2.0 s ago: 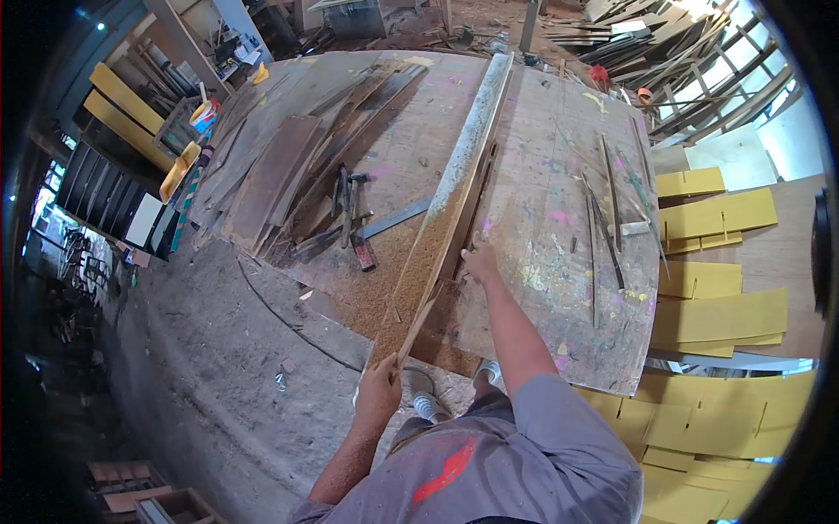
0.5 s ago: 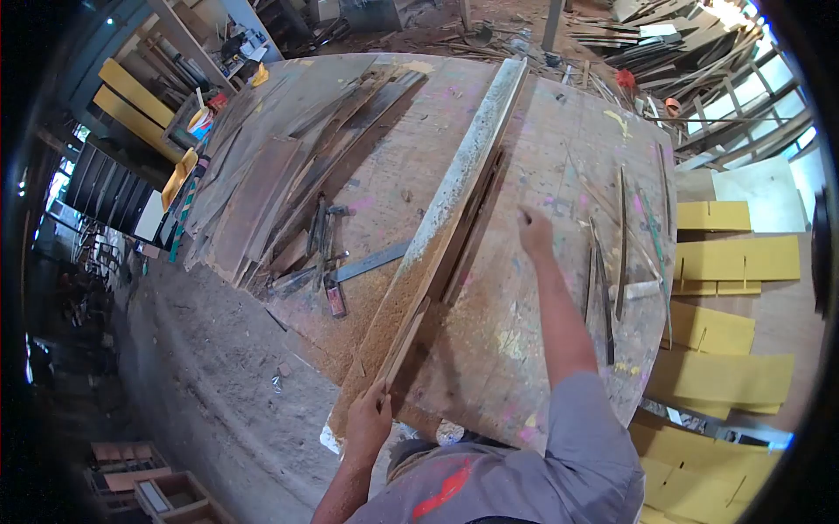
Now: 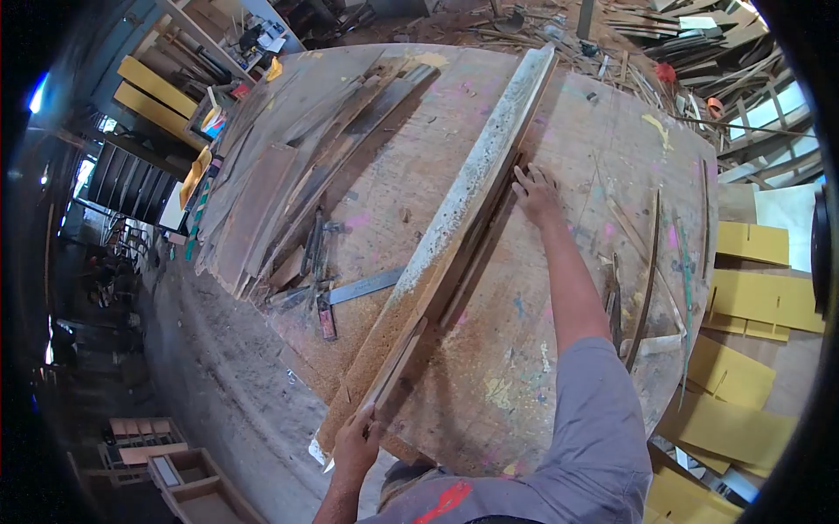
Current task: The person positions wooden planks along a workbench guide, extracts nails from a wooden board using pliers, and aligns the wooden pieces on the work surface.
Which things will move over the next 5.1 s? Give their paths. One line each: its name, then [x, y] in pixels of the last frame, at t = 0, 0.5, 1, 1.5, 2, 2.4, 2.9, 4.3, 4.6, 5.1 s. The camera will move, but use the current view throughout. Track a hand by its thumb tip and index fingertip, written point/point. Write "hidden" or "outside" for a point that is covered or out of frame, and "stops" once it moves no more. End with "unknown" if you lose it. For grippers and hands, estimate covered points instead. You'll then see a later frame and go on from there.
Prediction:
short light wooden stick: [397, 367] [413, 343] [429, 319] [438, 301] [411, 328] [383, 371] [329, 410] [388, 396] [368, 399] [328, 409]
long brown wooden strip: [481, 233] [493, 213] [503, 194] [509, 184] [525, 195] [504, 330] [483, 443] [557, 428] [495, 388] [401, 386]
left hand: [378, 426]/[371, 408] [391, 404]/[386, 385] [406, 382]/[400, 363] [419, 361]/[412, 343] [390, 392]/[381, 372] [353, 433]/[347, 413] [313, 450]/[309, 433] [353, 445]/[350, 427] [343, 439]/[339, 421] [305, 444]/[304, 428]
right hand: [516, 185]/[519, 167] [518, 181]/[522, 161] [518, 181]/[522, 161] [516, 180]/[523, 160] [530, 194]/[537, 171] [506, 338]/[517, 313] [491, 432]/[493, 415] [557, 444]/[529, 452] [492, 409]/[497, 393] [387, 402]/[411, 389]

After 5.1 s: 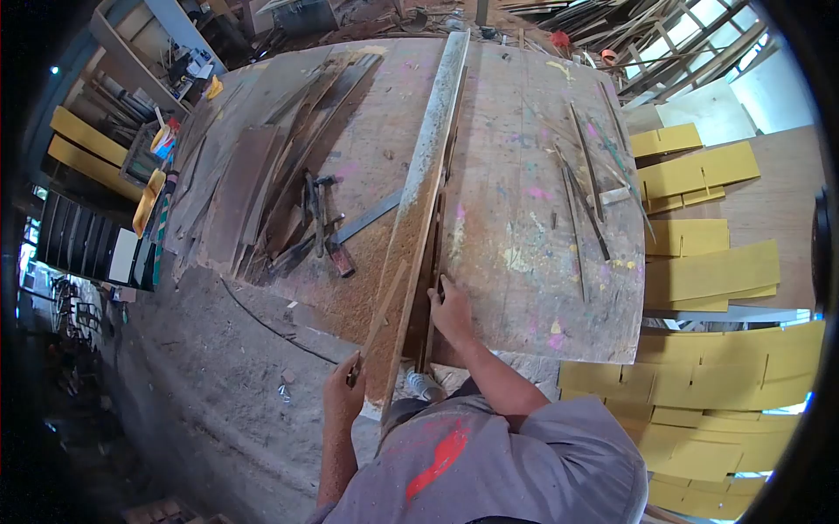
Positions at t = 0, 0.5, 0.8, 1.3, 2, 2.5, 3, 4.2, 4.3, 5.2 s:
short light wooden stick: [379, 318] [358, 329] [374, 324] [391, 317] [359, 346] [365, 339] [380, 341] [407, 332] [409, 326] [430, 271]
long brown wooden strip: [434, 282] [462, 289] [531, 286] [525, 300] [431, 280] [432, 256] [439, 226] [443, 198] [443, 195] [453, 158]
thin dark wooden stick: [589, 214] [589, 214] [589, 214] [589, 214] [589, 214] [589, 214] [589, 214] [589, 214] [589, 214] [541, 191]
left hand: [364, 373]/[357, 356] [340, 384]/[333, 369] [352, 378]/[347, 362] [367, 371]/[362, 355] [349, 394]/[341, 380] [349, 393]/[342, 377] [360, 397]/[354, 380] [398, 386]/[392, 369] [402, 381]/[395, 364] [431, 328]/[419, 313]
right hand: [429, 295]/[446, 276] [470, 317]/[473, 306] [559, 294]/[563, 287] [517, 301]/[531, 290] [425, 319]/[436, 290] [427, 296]/[433, 268] [433, 261]/[436, 243] [434, 254]/[438, 234] [434, 250]/[438, 231] [546, 188]/[550, 181]

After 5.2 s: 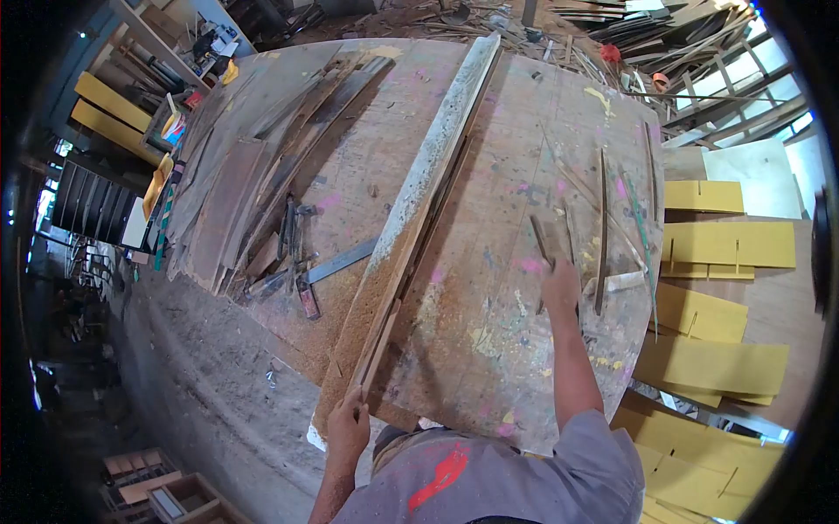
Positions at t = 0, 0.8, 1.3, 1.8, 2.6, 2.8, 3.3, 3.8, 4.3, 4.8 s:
short light wooden stick: [379, 348] [395, 312] [409, 276] [405, 293] [396, 355] [396, 352] [400, 356] [480, 339] [497, 368] [497, 368]
long brown wooden strip: [439, 210] [449, 184] [458, 161] [459, 155] [467, 159] [499, 158] [551, 222] [543, 302] [552, 378] [534, 374]
thin dark wooden stick: [544, 252] [492, 167] [492, 167] [495, 175] [548, 218] stops
left hand: [366, 407]/[359, 390] [384, 373]/[376, 355] [399, 333]/[392, 315] [397, 350]/[389, 331] [384, 412]/[379, 396] [387, 411]/[377, 393] [394, 416]/[387, 394] [440, 396]/[449, 367] [339, 404]/[346, 386] [195, 290]/[194, 289]
right hand: [542, 264]/[551, 255] [494, 168]/[501, 175] [492, 169]/[498, 173] [493, 175]/[500, 178] [475, 155]/[478, 146] [491, 164]/[499, 156] [548, 240]/[554, 235] [527, 362]/[533, 349] [514, 404]/[531, 392] [449, 391]/[471, 383]

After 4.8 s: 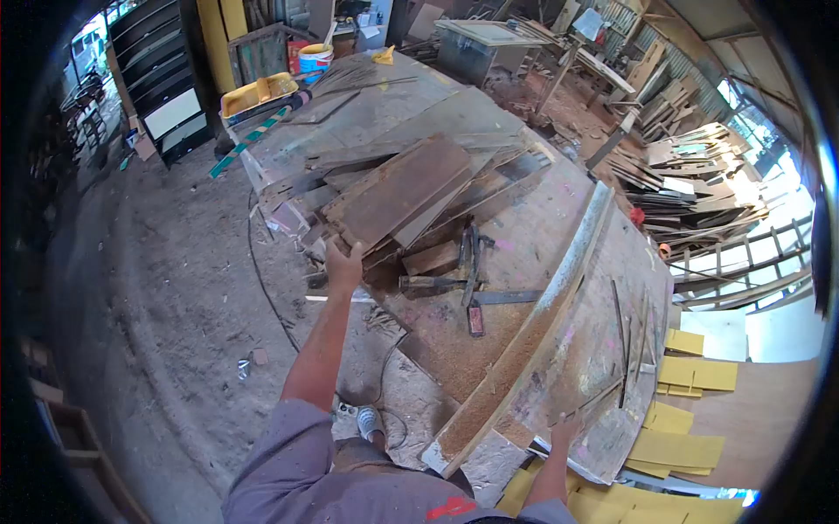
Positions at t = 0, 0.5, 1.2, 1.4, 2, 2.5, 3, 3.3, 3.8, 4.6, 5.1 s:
wide brown wooden board: [397, 193] [404, 198] [539, 323] [583, 340] [579, 402] [545, 395] [466, 355] [313, 300] [340, 308] [338, 296] [350, 222]
left hand: [356, 243]/[344, 239] [380, 226]/[379, 224] [427, 423]/[432, 399] [471, 426]/[461, 407] [685, 444]/[698, 422] [656, 421]/[659, 406] [482, 409]/[475, 377] [290, 339]/[278, 310] [311, 340]/[308, 322] [373, 334]/[395, 319] [383, 258]/[404, 250]
right hand: [561, 416]/[578, 410] [529, 436]/[539, 430] [592, 402]/[585, 376] [622, 420]/[615, 406] [638, 447]/[632, 443] [618, 443]/[612, 438] [536, 404]/[528, 395] [439, 381]/[438, 367] [386, 329]/[397, 303] [429, 318]/[432, 314] [458, 266]/[478, 262]

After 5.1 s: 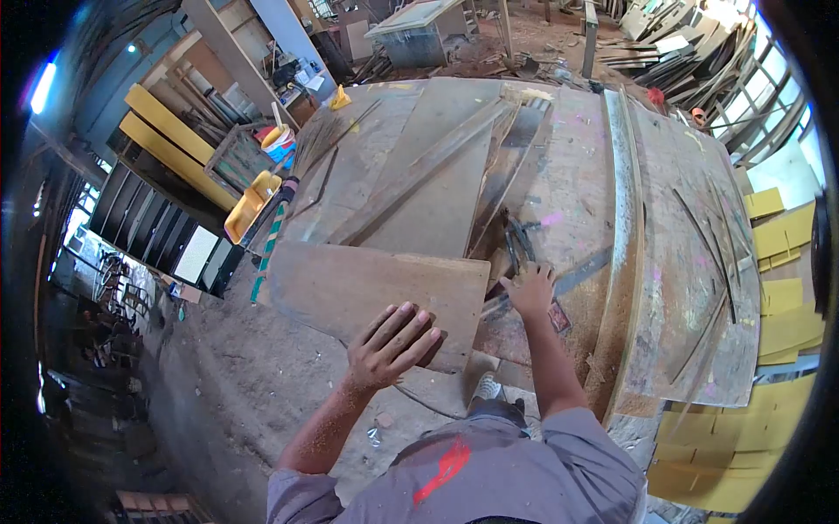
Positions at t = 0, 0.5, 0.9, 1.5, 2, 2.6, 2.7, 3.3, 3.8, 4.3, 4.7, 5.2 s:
wide brown wooden board: [383, 301] [381, 255] [378, 238] [306, 177] [304, 165] [312, 196] [315, 199] [321, 180] [310, 160] [298, 151] [408, 148] [471, 201]
black pincer pliers: [511, 244] [511, 244] [515, 245] [523, 247] [466, 284] [375, 238] [380, 232] [391, 195] [366, 162] [354, 157] [427, 121] [468, 168]
left hand: [420, 341]/[433, 330] [427, 303]/[444, 276] [416, 300]/[441, 270] [298, 193]/[305, 174] [281, 201]/[283, 180] [293, 220]/[296, 199] [293, 221]/[298, 201] [304, 209]/[309, 185] [293, 187]/[295, 174] [280, 181]/[281, 165] [350, 212]/[358, 198] [439, 249]/[445, 240]
right hand: [513, 278]/[531, 262] [528, 261]/[551, 237] [514, 258]/[527, 250] [517, 281]/[516, 270] [443, 297]/[452, 287] [353, 280]/[376, 278] [365, 278]/[385, 263] [391, 247]/[420, 220] [351, 193]/[378, 195] [338, 182]/[360, 183] [398, 165]/[425, 167] [467, 199]/[496, 208]

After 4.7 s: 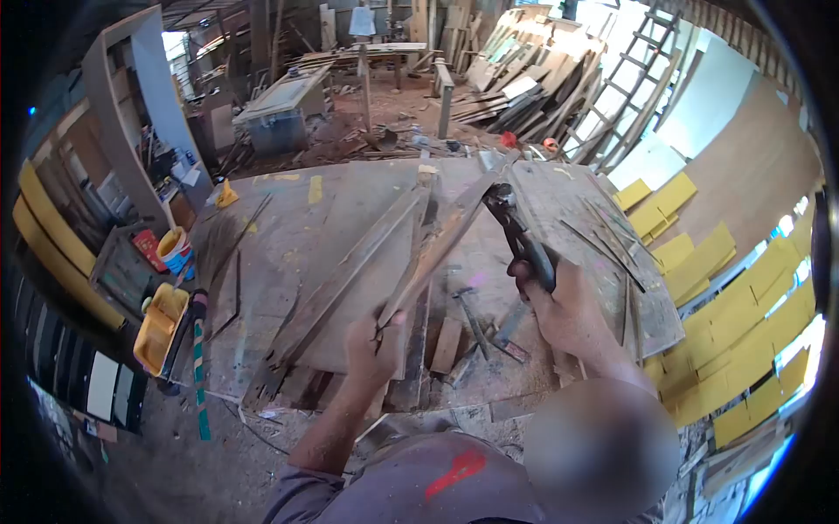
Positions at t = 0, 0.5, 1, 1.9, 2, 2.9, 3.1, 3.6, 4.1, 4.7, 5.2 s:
wide brown wooden board: [437, 252] [454, 284] [445, 280] [457, 271] [454, 271] [513, 288] [517, 290] [481, 274] [488, 277] [491, 285] [459, 288]
black pincer pliers: [519, 236] [493, 260] [471, 261] [478, 271] [489, 275] [592, 259] [595, 256] [537, 259] [557, 271] [560, 265] [500, 260]
left hand: [393, 321]/[386, 306] [441, 332]/[439, 323] [435, 273]/[431, 259] [447, 264]/[445, 259] [441, 263]/[439, 258] [502, 314]/[507, 274] [510, 312]/[515, 272] [473, 293]/[469, 270] [477, 297]/[477, 270] [480, 307]/[478, 281] [436, 291]/[436, 272]
right hand: [511, 271]/[513, 269] [505, 283]/[519, 284] [487, 281]/[496, 280] [471, 288]/[472, 279] [472, 291]/[471, 281] [637, 271]/[604, 238] [637, 268]/[610, 242] [539, 283]/[537, 272] [580, 288]/[565, 263] [565, 288]/[574, 290] [498, 282]/[504, 286]

